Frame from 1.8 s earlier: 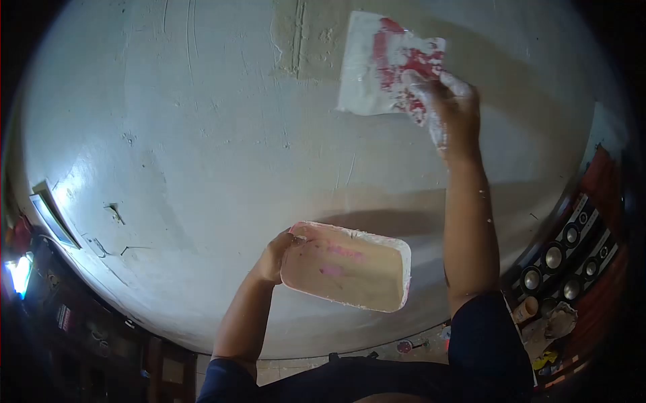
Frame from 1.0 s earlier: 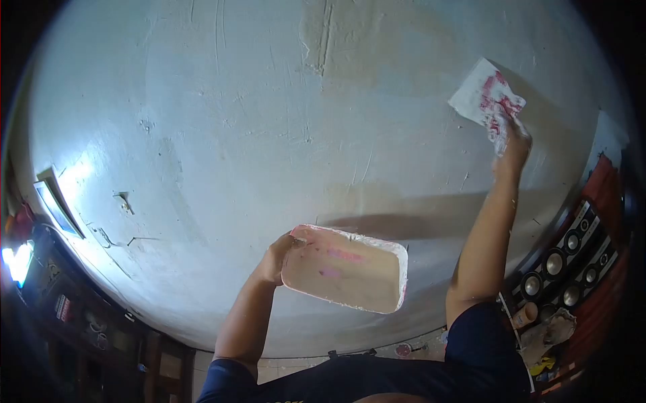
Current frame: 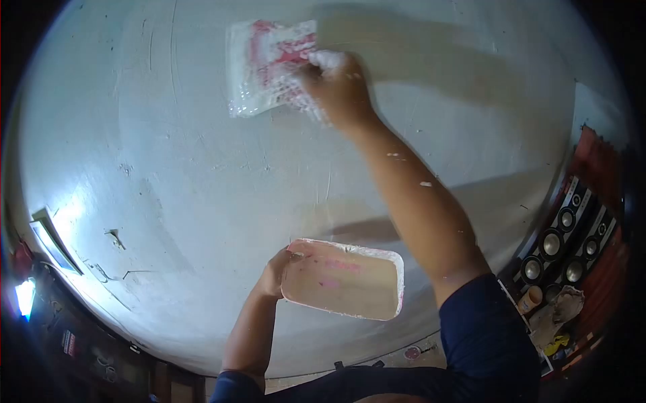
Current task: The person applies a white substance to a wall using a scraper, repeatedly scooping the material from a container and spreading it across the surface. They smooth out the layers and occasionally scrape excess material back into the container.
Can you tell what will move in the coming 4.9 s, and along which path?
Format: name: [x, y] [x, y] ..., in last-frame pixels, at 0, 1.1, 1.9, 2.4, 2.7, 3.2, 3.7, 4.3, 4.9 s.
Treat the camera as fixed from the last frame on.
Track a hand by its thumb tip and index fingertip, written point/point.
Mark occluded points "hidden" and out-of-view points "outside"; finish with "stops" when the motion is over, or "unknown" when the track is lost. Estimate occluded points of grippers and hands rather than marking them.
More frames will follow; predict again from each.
red plaster-coated scraper: [271, 66] [418, 64] [443, 85] [381, 246] [371, 267] [395, 251] [408, 254] [412, 206] [360, 68]
pink rectangular plaster tub: [342, 279] [343, 271] [344, 270] [359, 273] [364, 277] [369, 271] [368, 265] [361, 237] [351, 257]
left hand: [295, 257]/[313, 249] [301, 251]/[313, 244] [297, 243]/[316, 239] [322, 250]/[338, 240] [331, 250]/[349, 243] [337, 256]/[347, 248] [335, 251]/[344, 241] [318, 212]/[334, 211] [305, 244]/[312, 228]
right hand: [301, 70]/[311, 68] [431, 86]/[436, 79] [453, 98]/[450, 94] [412, 245]/[414, 230] [394, 270]/[396, 265] [410, 251]/[406, 231] [449, 260]/[428, 247] [444, 208]/[443, 184] [390, 75]/[385, 72]

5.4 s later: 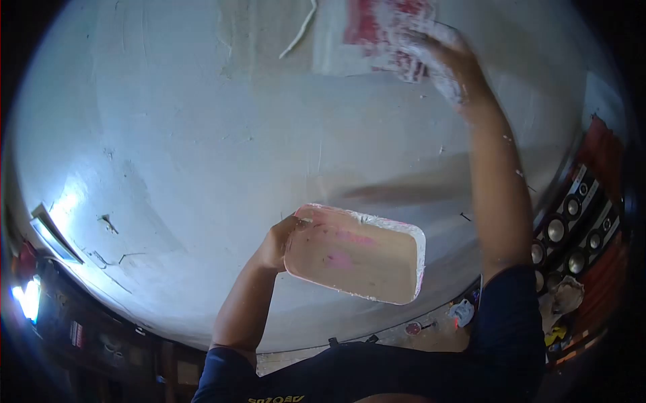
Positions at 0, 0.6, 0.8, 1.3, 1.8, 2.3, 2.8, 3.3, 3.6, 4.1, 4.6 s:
red plaster-coated scraper: [376, 35] [476, 53] [269, 31] [488, 60] [467, 71] [295, 48] [480, 53] [414, 18] [480, 54] [464, 65] [378, 58]
pink rectangular plaster tub: [354, 254] [350, 264] [352, 266] [348, 266] [352, 266] [352, 266] [353, 263] stops
left hand: [311, 241]/[319, 219] [309, 245]/[319, 227] [303, 242]/[323, 228] [304, 240]/[325, 231] [311, 249]/[323, 233] [308, 240]/[330, 234] [318, 247]/[329, 228] [310, 234]/[331, 228] [312, 237]/[333, 228] [312, 234]/[326, 228] [312, 232]/[333, 226]
right hand: [409, 39]/[395, 31] [500, 68]/[491, 60] [316, 38]/[323, 35] [504, 76]/[497, 67] [477, 93]/[475, 87] [332, 58]/[340, 56] [497, 69]/[489, 59] [440, 42]/[439, 35] [497, 68]/[489, 60] [472, 85]/[470, 81] [412, 72]/[411, 68]

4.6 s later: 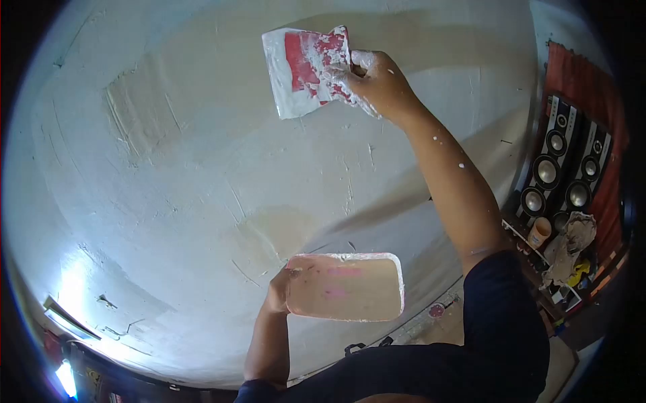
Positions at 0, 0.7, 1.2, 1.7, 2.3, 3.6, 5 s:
red plaster-coated scraper: [307, 71] [360, 19] outside [312, 38] [360, 12] [292, 30] [253, 59]
right hand: [348, 74]/[347, 69] [394, 23]/[390, 23] [412, 0]/outside [338, 54]/[349, 53] [372, 20]/[385, 25] [326, 35]/[327, 40] [286, 55]/[289, 62]

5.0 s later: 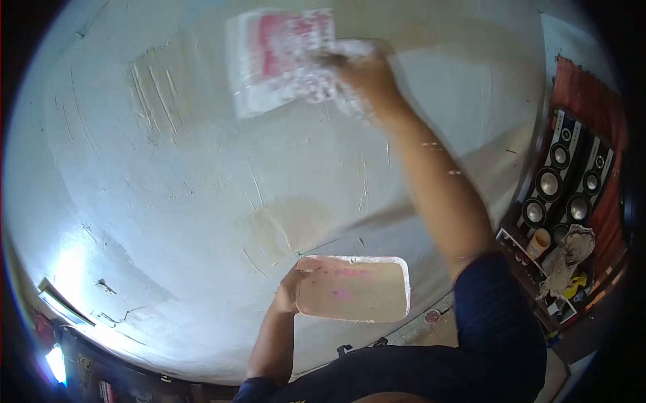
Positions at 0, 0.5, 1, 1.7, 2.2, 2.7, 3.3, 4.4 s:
red plaster-coated scraper: [281, 58] [444, 35] [171, 112] [339, 94] [433, 111] [356, 294] [351, 289] [400, 260]
pink rectangular plaster tub: [352, 289] [352, 289] [352, 294] [356, 295] [340, 304] [351, 289] [352, 268] [375, 277]
left hand: [304, 275]/[321, 260] [309, 277]/[321, 263] [303, 277]/[322, 268] [316, 288]/[321, 271] [298, 294]/[307, 279] [307, 279]/[322, 264] [303, 250]/[324, 238] [336, 260]/[354, 251]
right hand: [314, 58]/[314, 65] [464, 43]/[458, 42] [202, 116]/[218, 117] [365, 103]/[361, 104] [451, 124]/[447, 121] [384, 296]/[381, 289] [380, 289]/[376, 281] [422, 261]/[429, 247]

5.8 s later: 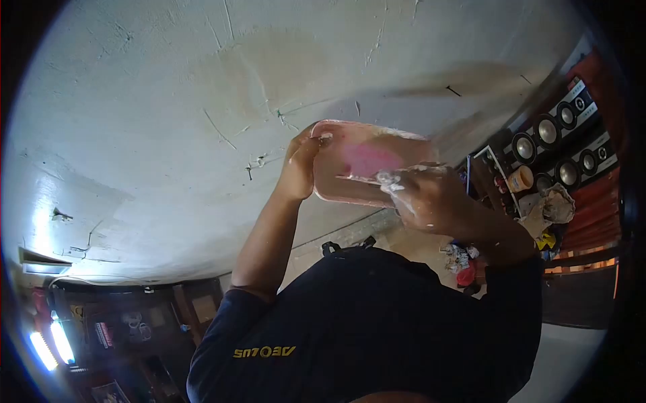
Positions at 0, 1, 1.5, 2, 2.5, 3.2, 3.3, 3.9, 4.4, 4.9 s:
red plaster-coated scraper: [368, 181] [380, 178] [407, 153] [399, 142] [381, 136] outside outside outside outside [396, 35]
pink rectangular plaster tub: [373, 165] [371, 179] [372, 166] [341, 163] [309, 182] [249, 198] [251, 204] [272, 227] [274, 233] [277, 226]
left hand: [320, 145]/[340, 130] [330, 150]/[349, 145] [337, 155]/[340, 139] [292, 148]/[297, 127] [231, 173]/[252, 146] [175, 198]/[197, 166] [176, 197]/[201, 170] [195, 218]/[224, 197] [204, 223]/[230, 200] [202, 216]/[236, 193]
right hand: [399, 197]/[386, 184] [405, 182]/[395, 170] [456, 171]/[433, 156] [457, 147]/[443, 130] [439, 132]/[430, 104] outside outside outside outside [426, 67]/[416, 66]

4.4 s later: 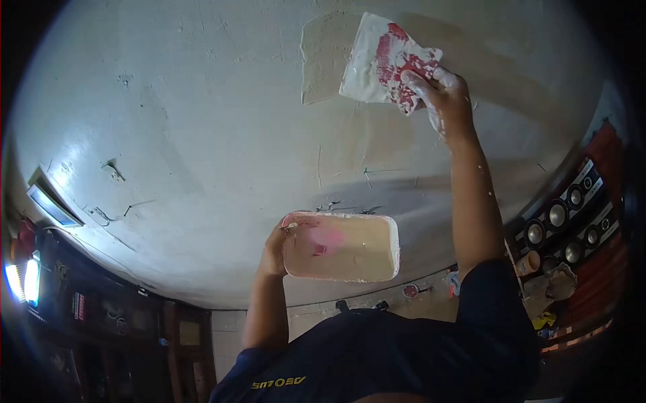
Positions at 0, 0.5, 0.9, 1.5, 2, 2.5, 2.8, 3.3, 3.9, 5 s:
red plaster-coated scraper: [389, 63] [448, 128] [370, 220] [405, 212] [398, 209] [397, 195] [404, 126] [455, 96] [469, 98] [385, 182]
pink rectangular plaster tub: [340, 247] [347, 240] [354, 230] [353, 231] [361, 235] [358, 231] [357, 227] [349, 233] [340, 238] [344, 232]
left hand: [287, 225]/[309, 216] [294, 216]/[317, 211] [315, 206]/[332, 198] [309, 215]/[328, 205] [318, 221]/[335, 212] [313, 213]/[333, 210] [310, 212]/[330, 205] [305, 223]/[321, 212] [294, 225]/[311, 216] [296, 216]/[313, 206]
right hand: [410, 76]/[407, 68] [461, 147]/[456, 146] [391, 249]/[393, 207] [418, 244]/[422, 203] [426, 247]/[415, 200] [416, 206]/[421, 187] [430, 137]/[428, 123] [475, 106]/[475, 98] [487, 108]/[491, 97] [459, 184]/[414, 173]

